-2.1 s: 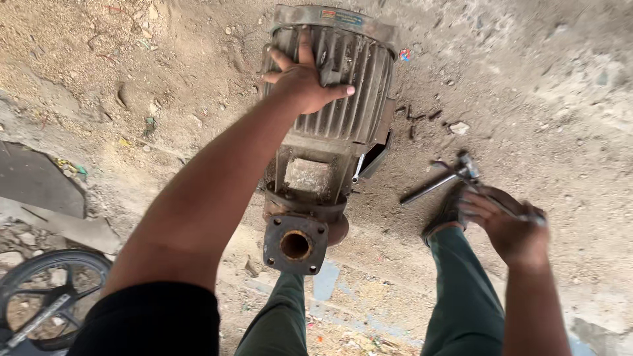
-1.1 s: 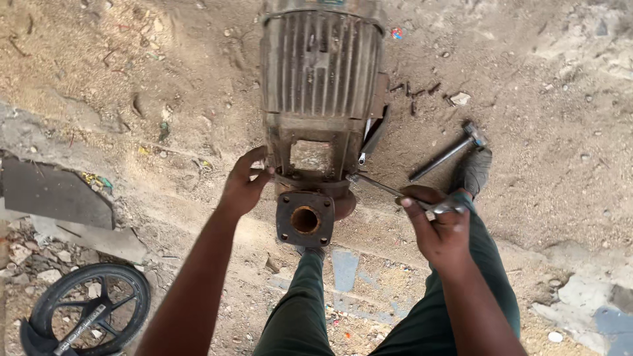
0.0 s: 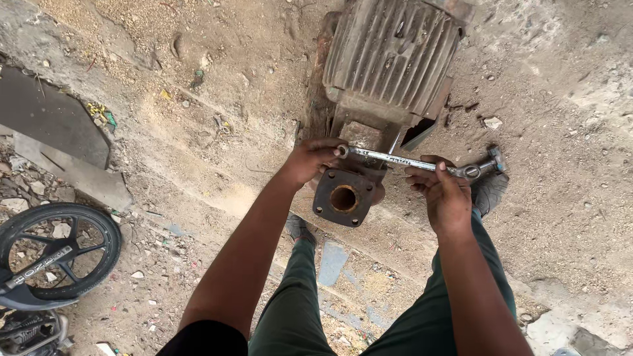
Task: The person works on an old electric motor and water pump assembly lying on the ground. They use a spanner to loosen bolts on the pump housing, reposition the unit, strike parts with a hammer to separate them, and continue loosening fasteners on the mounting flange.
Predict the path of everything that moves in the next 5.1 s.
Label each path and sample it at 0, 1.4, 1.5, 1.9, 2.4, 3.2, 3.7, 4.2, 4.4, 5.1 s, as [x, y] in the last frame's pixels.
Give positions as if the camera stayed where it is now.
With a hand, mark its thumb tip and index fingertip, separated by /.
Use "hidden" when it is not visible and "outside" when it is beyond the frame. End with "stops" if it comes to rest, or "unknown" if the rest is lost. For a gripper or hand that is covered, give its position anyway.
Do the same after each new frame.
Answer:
steel offset ring spanner: [408, 162] [345, 140] [322, 131] [313, 126] [308, 130] [292, 139] [294, 144] [337, 163] [370, 169] [378, 161]
left hand: [338, 152]/[344, 143] [339, 140]/[343, 136] [338, 142]/[336, 142] [343, 146]/[341, 141] [341, 155]/[340, 146] [350, 155]/[341, 154] [345, 158]/[337, 156] [334, 157]/[333, 156] [323, 152]/[331, 149] [329, 150]/[333, 141]
right hand: [442, 166]/[425, 160] [337, 148]/[344, 146] [320, 140]/[335, 140] [305, 131]/[321, 126] [291, 132]/[306, 126] [262, 136]/[276, 142] [269, 144]/[281, 150] [322, 177]/[322, 177] [397, 191]/[392, 191] [405, 171]/[404, 165]

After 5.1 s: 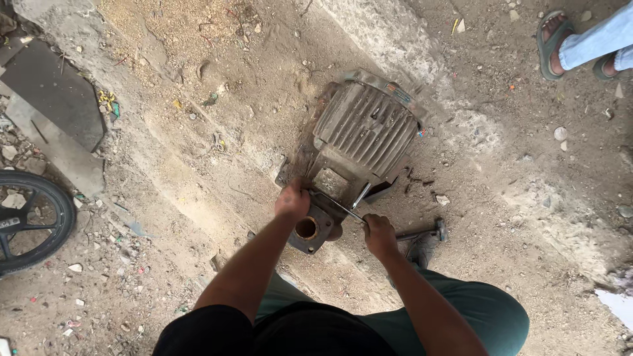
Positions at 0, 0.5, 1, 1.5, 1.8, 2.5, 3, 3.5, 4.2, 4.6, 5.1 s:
steel offset ring spanner: [342, 208] [345, 212] [349, 215] [349, 220] [354, 215] [352, 212] [352, 216] [354, 217] [373, 204] [384, 286] [368, 250]
left hand: [305, 189]/[310, 183] [311, 195]/[311, 187] [307, 200]/[309, 192] [305, 200]/[309, 190] [308, 201]/[309, 191] [312, 200]/[310, 193] [313, 199]/[310, 189] [314, 196]/[311, 189] [316, 195]/[315, 187] [319, 199]/[311, 190] [308, 194]/[297, 187]
right hand: [362, 222]/[362, 217] [357, 226]/[365, 230] [368, 229]/[375, 229] [356, 233]/[366, 233] [368, 228]/[374, 225] [366, 227]/[374, 229] [362, 232]/[373, 235] [374, 232]/[372, 223] [382, 226]/[375, 218] [372, 284]/[377, 281] [361, 246]/[365, 241]

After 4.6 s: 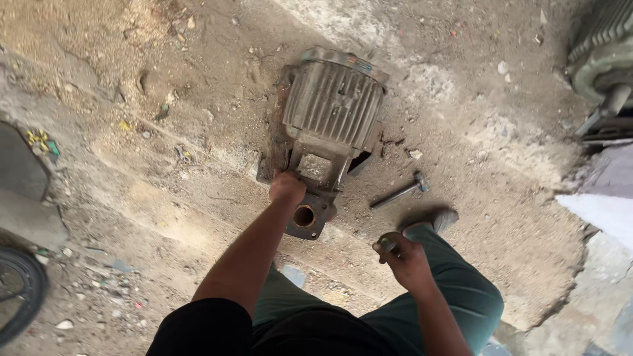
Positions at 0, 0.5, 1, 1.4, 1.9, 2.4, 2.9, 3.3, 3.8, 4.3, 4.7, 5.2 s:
steel offset ring spanner: [386, 246] [363, 218] [361, 190] [291, 151] [266, 162] [268, 168] [326, 183] [342, 186] [341, 187] [343, 191] [342, 194] [339, 195]
left hand: [302, 183]/[292, 177] [290, 181]/[277, 177] [293, 172]/[284, 167] [294, 186]/[290, 181] [309, 192]/[300, 191] [320, 195]/[299, 188] [320, 194]/[303, 189] [315, 192]/[301, 190] [313, 194]/[298, 193] [309, 197]/[295, 198] [304, 193]/[290, 189] [310, 162]/[298, 153]
right hand: [375, 247]/[379, 244] [356, 216]/[359, 211] [345, 183]/[348, 180] [280, 154]/[294, 151] [263, 168]/[270, 157] [258, 168]/[267, 160] [316, 188]/[318, 187] [354, 171]/[344, 180] [356, 176]/[352, 180] [362, 179]/[350, 185] [357, 188]/[349, 188] [354, 190]/[338, 189]

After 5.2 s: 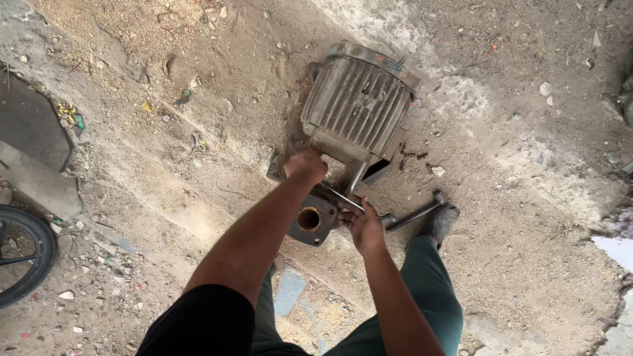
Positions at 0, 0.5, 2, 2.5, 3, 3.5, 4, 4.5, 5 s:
steel offset ring spanner: [351, 203] [349, 207] [350, 200] [362, 191] [358, 187] [280, 148] [290, 155] [365, 190] [376, 186]
worn metal nameplate: [331, 168] hidden [351, 183] stops
left hand: [325, 165]/[314, 154] [357, 187]/[349, 175] [296, 189]/[293, 193] [300, 191]/[297, 196] [306, 191]/[300, 194] [327, 196]/[309, 192] [331, 203]/[308, 190] stops
right hand: [367, 200]/[350, 197] [358, 206]/[344, 201] [374, 194]/[354, 193] [380, 192]/[371, 196] [340, 186]/[352, 185] [274, 150]/[281, 148] [271, 153]/[284, 151] [381, 189]/[373, 188] [384, 190]/[377, 188]

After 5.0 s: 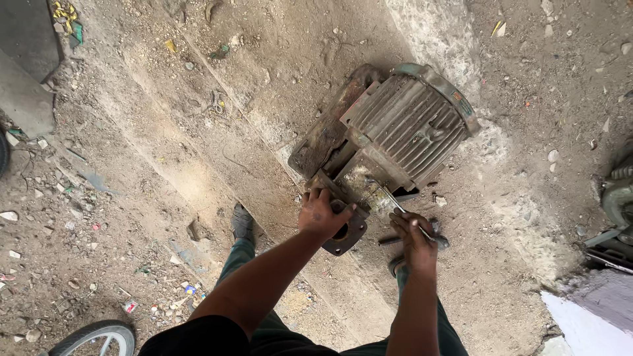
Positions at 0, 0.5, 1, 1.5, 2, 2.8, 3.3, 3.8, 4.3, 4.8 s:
steel offset ring spanner: [404, 212] [335, 152] [327, 154] [334, 153] [363, 189] [378, 207] [406, 199] [326, 148] [323, 148] [328, 152]
right hand: [411, 218]/[403, 213] [319, 147]/[337, 147] [308, 147]/[325, 148] [316, 147]/[332, 146] [351, 193]/[354, 186] [399, 206]/[387, 207] [434, 201]/[421, 201] [319, 146]/[328, 140] [308, 141]/[313, 132] [313, 144]/[322, 140]

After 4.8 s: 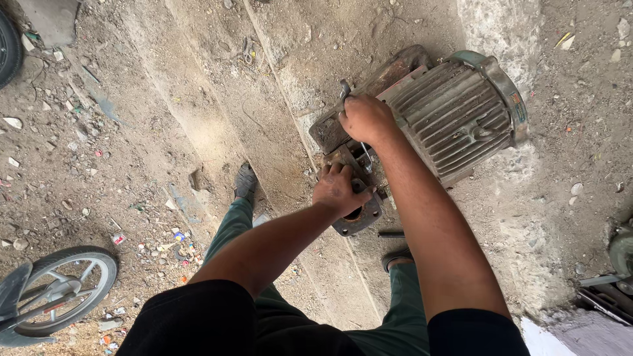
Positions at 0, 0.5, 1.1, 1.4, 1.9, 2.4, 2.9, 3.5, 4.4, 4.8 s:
steel offset ring spanner: [357, 130] [390, 167] [390, 199] [428, 211] [367, 126] [363, 130] [360, 138] [415, 203] [450, 208] [373, 124]
right hand: [344, 117]/[354, 115] [382, 169]/[383, 166] [413, 209]/[404, 209] [451, 220]/[442, 220] [358, 119]/[369, 115] [347, 111]/[357, 108] [346, 121]/[354, 121] [429, 209]/[424, 210] [443, 196]/[446, 201] [354, 110]/[376, 121]

